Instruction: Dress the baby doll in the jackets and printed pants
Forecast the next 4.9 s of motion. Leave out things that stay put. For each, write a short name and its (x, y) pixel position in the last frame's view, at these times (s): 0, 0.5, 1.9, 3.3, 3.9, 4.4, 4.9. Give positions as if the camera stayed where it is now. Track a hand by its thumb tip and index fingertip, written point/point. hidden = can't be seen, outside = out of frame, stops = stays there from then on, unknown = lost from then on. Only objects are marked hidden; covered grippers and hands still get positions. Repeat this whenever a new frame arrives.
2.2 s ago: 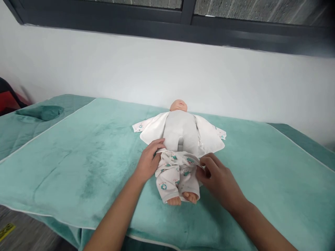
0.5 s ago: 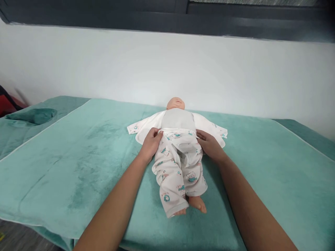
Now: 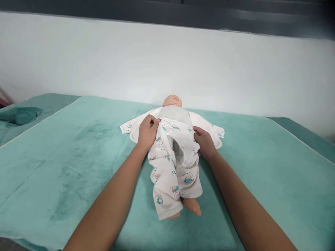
left hand: (159, 120)/(157, 124) (163, 111)/(160, 115) (156, 120)/(158, 122) (157, 129)/(157, 127) (161, 126)/(160, 127) (162, 128)/(159, 129) (158, 127)/(159, 128)
right hand: (192, 137)/(187, 129) (192, 130)/(193, 132) (189, 121)/(190, 120) (188, 130)/(183, 128) (187, 132)/(182, 130) (186, 131)/(183, 126) (186, 129)/(181, 127)

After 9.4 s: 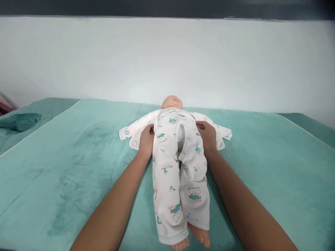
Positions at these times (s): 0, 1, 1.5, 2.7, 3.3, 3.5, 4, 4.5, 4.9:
left hand: (161, 131)/(162, 127) (160, 109)/(159, 110) (155, 117)/(157, 115) (169, 247)/(168, 223) outside/(166, 226) outside/(177, 229) (195, 248)/(202, 249) (193, 244)/(198, 250) outside
right hand: (195, 127)/(193, 125) (180, 111)/(182, 113) (188, 115)/(188, 112) (185, 239)/(179, 244) (206, 232)/(205, 216) (204, 227)/(200, 219) (218, 241)/(213, 241) (218, 245)/(213, 248) (210, 234)/(208, 236)

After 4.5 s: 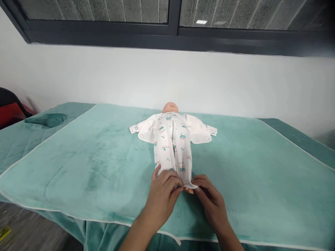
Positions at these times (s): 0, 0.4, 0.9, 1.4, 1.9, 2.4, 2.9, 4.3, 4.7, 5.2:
white printed baby pants: (173, 149) (173, 149) (173, 151) (173, 152) (174, 153) (174, 153) (174, 153) (174, 151) (175, 155) (170, 157)
left hand: (180, 186)/(183, 189) (177, 191)/(184, 192) (175, 189)/(182, 184) (175, 195)/(183, 192) (175, 150)/(178, 150) (175, 123)/(177, 119) (152, 139)/(156, 138) (160, 146)/(158, 148) (158, 154)/(157, 156) (140, 135)/(139, 133)
right hand: (196, 189)/(192, 188) (193, 186)/(191, 185) (197, 194)/(198, 196) (195, 199)/(193, 202) (194, 152)/(190, 148) (174, 115)/(171, 112) (188, 136)/(185, 135) (178, 150)/(178, 149) (189, 152)/(188, 155) (206, 141)/(206, 136)

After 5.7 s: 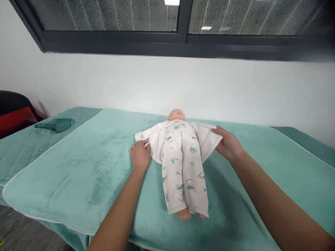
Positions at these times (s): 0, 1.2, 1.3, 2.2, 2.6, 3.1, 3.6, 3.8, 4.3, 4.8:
left hand: (148, 145)/(148, 144) (150, 144)/(149, 145) (152, 146)/(152, 146) (167, 154)/(170, 155) (176, 163)/(180, 163) (173, 118)/(176, 119) (177, 120)/(179, 121) (176, 116)/(178, 117) (179, 119)/(181, 119) (180, 119)/(179, 119)
right hand: (213, 130)/(211, 132) (165, 126)/(169, 126) (167, 125)/(170, 125) (178, 121)/(174, 123) (183, 124)/(184, 122) (181, 123)/(184, 127) (183, 117)/(182, 120) (182, 116)/(181, 119) (184, 120)/(182, 121) (182, 121)/(181, 121)

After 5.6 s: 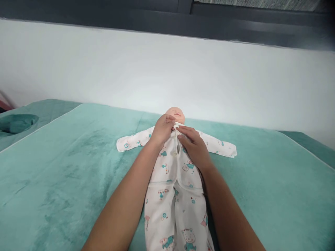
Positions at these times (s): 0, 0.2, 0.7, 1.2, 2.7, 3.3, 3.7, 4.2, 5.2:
left hand: (175, 123)/(176, 120) (172, 125)/(175, 123) (170, 126)/(175, 123) (175, 136)/(176, 138) (176, 140)/(174, 135) (177, 154)/(178, 156) (178, 157)/(177, 160) (180, 156)/(179, 155) (183, 155)/(180, 150)
right hand: (179, 136)/(175, 129) (184, 136)/(181, 130) (189, 134)/(187, 134) (181, 138)/(180, 143) (176, 145)/(178, 139) (179, 156)/(184, 161) (183, 163)/(182, 166) (185, 152)/(189, 159) (182, 160)/(183, 153)

